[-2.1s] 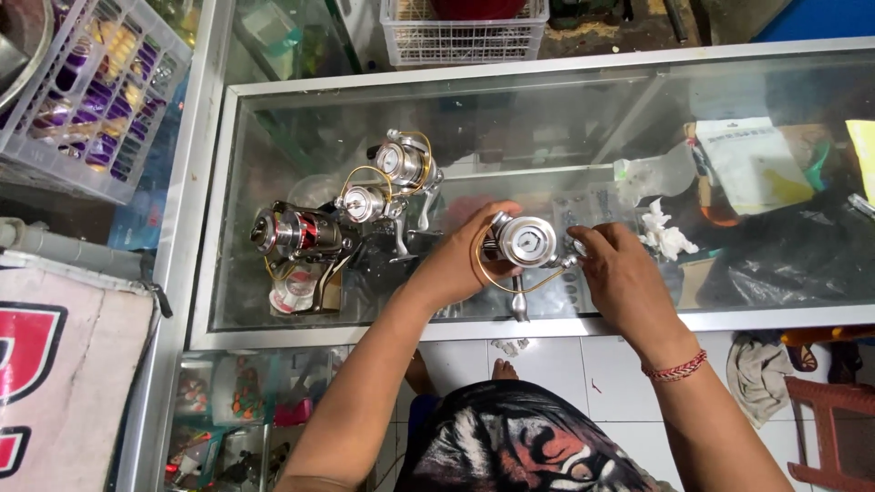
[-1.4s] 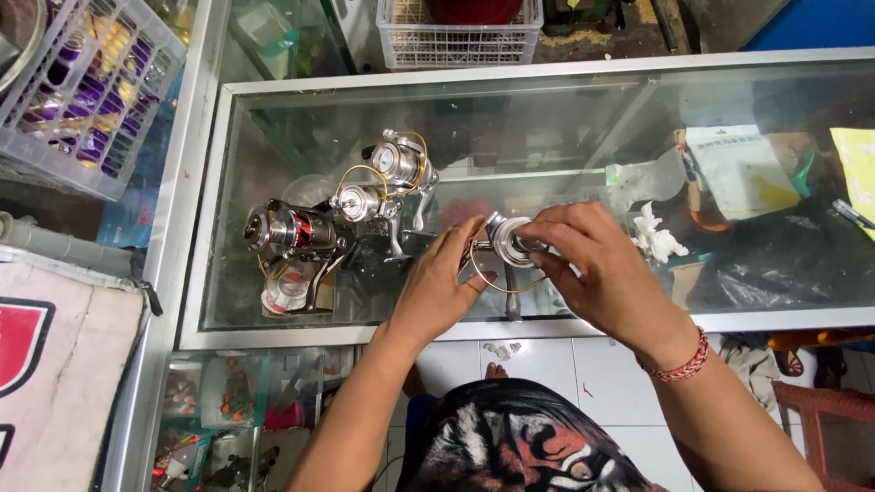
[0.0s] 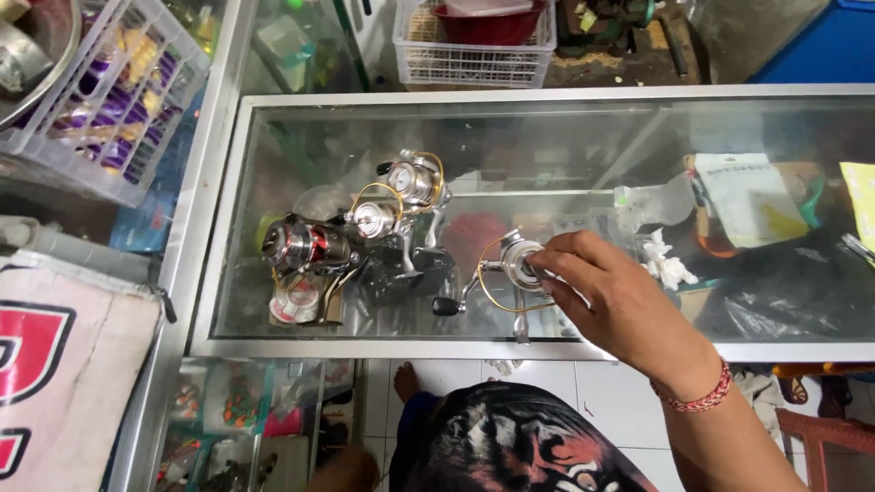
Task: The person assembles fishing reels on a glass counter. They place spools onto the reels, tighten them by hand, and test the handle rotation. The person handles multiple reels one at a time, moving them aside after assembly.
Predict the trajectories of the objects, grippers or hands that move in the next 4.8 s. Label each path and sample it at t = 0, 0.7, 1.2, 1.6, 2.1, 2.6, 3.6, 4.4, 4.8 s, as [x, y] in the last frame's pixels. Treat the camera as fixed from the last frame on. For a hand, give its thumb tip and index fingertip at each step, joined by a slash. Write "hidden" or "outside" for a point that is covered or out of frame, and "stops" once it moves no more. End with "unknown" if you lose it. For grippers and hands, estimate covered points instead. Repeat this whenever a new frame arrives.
right hand: [548, 284]/[529, 258] [544, 277]/[530, 254] [544, 284]/[518, 268] [541, 278]/[515, 264] [535, 285]/[510, 272] [541, 271]/[513, 276] [528, 293]/[529, 258] [543, 286]/[512, 264] [535, 291]/[528, 277]

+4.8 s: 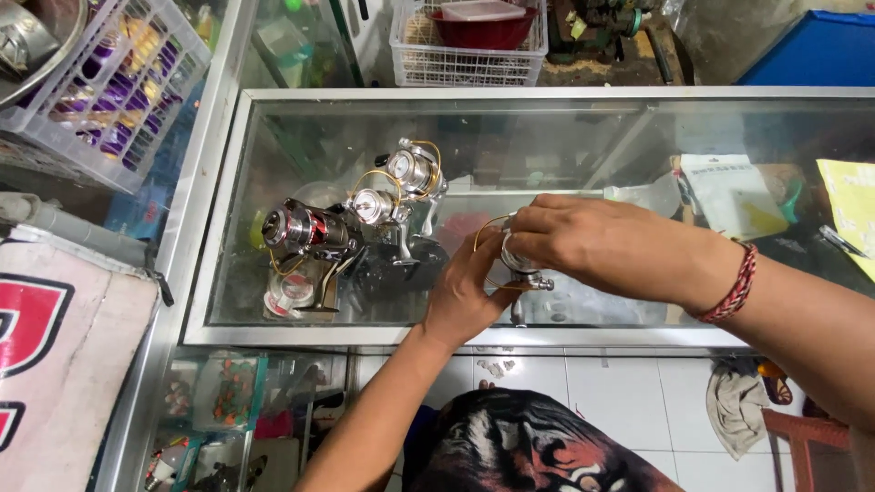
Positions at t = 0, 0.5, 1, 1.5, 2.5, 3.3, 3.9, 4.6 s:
right hand: [537, 273]/[530, 260] [509, 264]/[543, 240] [532, 261]/[544, 251] [540, 255]/[536, 250] [537, 260]/[539, 258] [520, 253]/[550, 243] [544, 258]/[545, 249] [543, 354]/[527, 319]

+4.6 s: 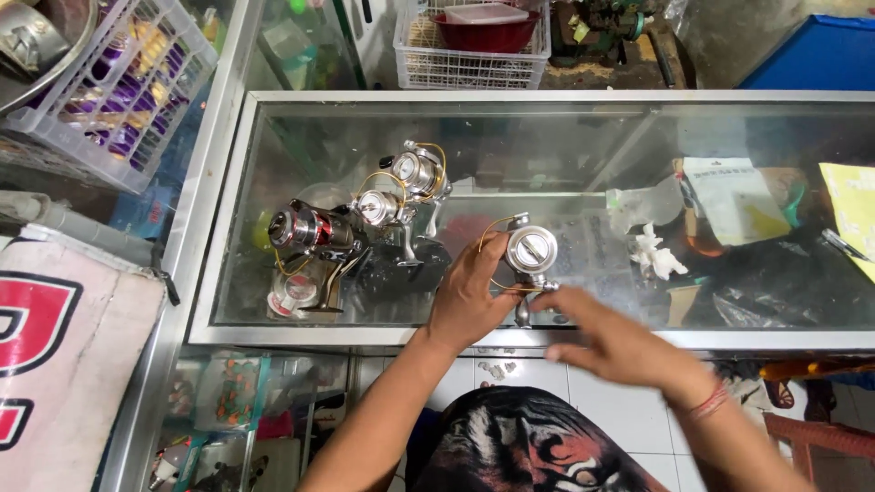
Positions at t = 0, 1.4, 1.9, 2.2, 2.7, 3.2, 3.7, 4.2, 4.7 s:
large silver spinning reel with gold bail: [529, 254] [647, 227] [600, 250] [628, 272] [583, 286] [553, 284] [543, 278] [547, 271] [552, 274]
left hand: [524, 287]/[511, 236] [529, 321]/[532, 305] [521, 300]/[520, 300] [496, 310]/[515, 307] [586, 342]/[564, 231] [536, 297]/[531, 235] [511, 286]/[516, 230] [516, 285]/[523, 227] [506, 291]/[531, 230]
right hand: [544, 353]/[529, 318] [630, 312]/[647, 351] [577, 330]/[608, 367] [614, 365]/[661, 384] [578, 357]/[623, 375] [598, 331]/[610, 295] [579, 319]/[578, 288] [590, 300]/[583, 286] [600, 302]/[574, 291]

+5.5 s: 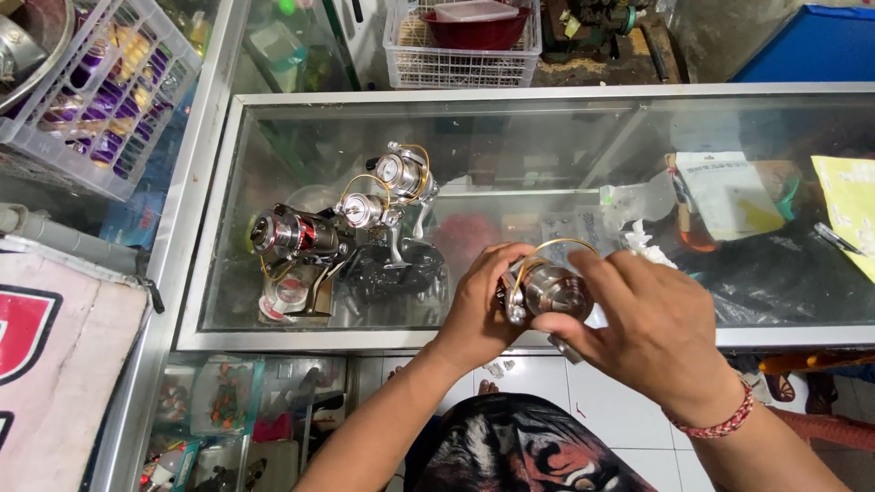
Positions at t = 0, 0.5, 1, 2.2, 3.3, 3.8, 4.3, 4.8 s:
large silver spinning reel with gold bail: [548, 290] [533, 270] [543, 279] [648, 241] [639, 269] [620, 269] [651, 233] [633, 249]
left hand: [540, 305]/[531, 250] [527, 287]/[508, 224] [548, 309]/[535, 249] [520, 324]/[517, 319] [449, 271]/[496, 276] [489, 289]/[497, 272] [537, 335]/[527, 324] [527, 332]/[516, 327]
right hand: [539, 325]/[582, 272] [535, 357]/[528, 336] [532, 359]/[574, 384] [617, 339]/[644, 366] [631, 368]/[661, 386] [624, 361]/[655, 382] [632, 329]/[653, 362] [602, 342]/[639, 372]

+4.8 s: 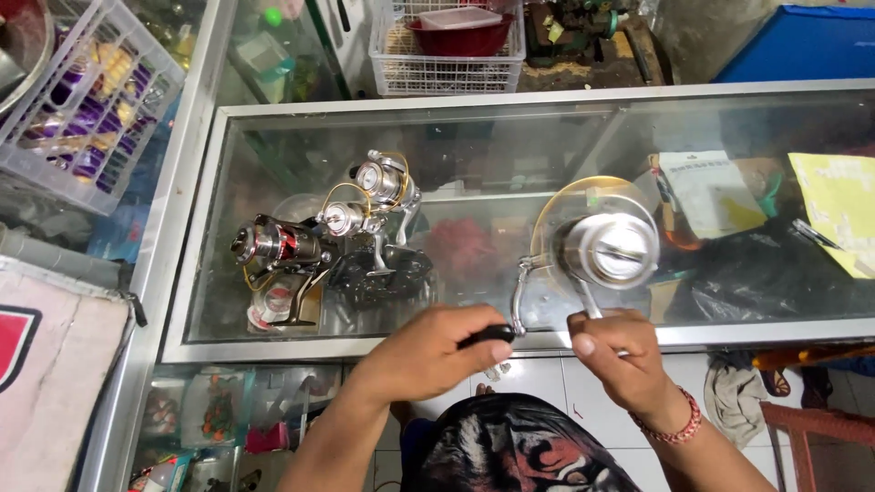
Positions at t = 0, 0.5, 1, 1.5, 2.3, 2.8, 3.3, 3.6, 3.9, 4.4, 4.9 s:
large silver spinning reel with gold bail: [603, 250] [625, 249] [600, 262] [586, 285] [569, 276] [599, 270] [534, 298] [553, 286] [572, 274] [543, 252] [600, 187]
left hand: [502, 335]/[494, 330] [504, 326]/[498, 321] [461, 277]/[489, 263] [515, 287]/[531, 287] [455, 278]/[457, 265] [513, 356]/[503, 365] [431, 300]/[438, 284] [461, 357]/[451, 367] [468, 328]/[475, 328] [448, 276]/[461, 284] [371, 199]/[366, 168]
right hand: [574, 343]/[611, 372] [595, 348]/[630, 369] [640, 366]/[648, 382] [623, 394]/[639, 401] [550, 366]/[598, 385] [577, 356]/[614, 386] [518, 387]/[562, 417] [521, 374]/[562, 408] [538, 355]/[569, 382] [549, 331]/[537, 325] [573, 262]/[567, 259]

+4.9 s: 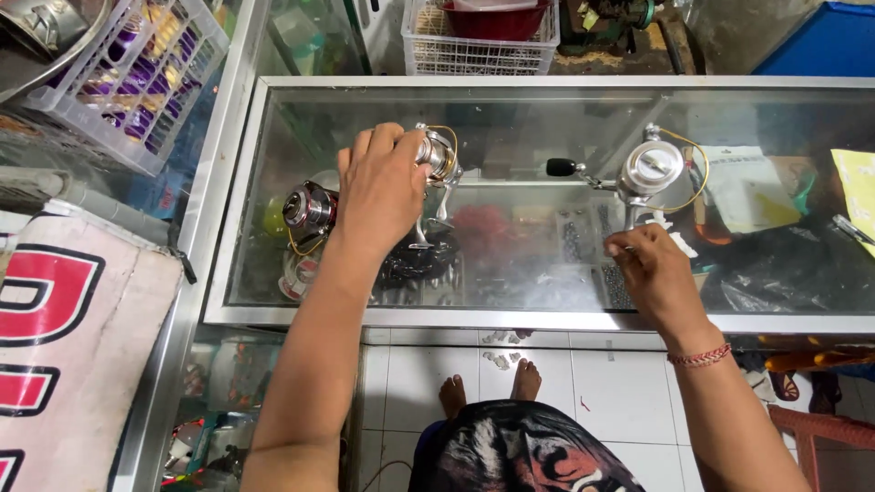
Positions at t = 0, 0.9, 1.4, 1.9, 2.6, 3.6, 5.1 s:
smaller silver spinning reel with gold bail: [433, 154] [498, 196] [526, 212] [531, 244] [537, 223] stops
left hand: [423, 171]/[420, 140] [497, 213]/[504, 177] [522, 231]/[522, 193] [532, 262]/[526, 225] [512, 228]/[529, 218] [516, 241]/[535, 219] [532, 257]/[525, 219]
right hand: [614, 246]/[607, 243] [631, 248]/[627, 229] [636, 242]/[627, 229] [626, 261]/[649, 231] [550, 290]/[535, 285] [643, 250]/[652, 221] [731, 236]/[744, 208]

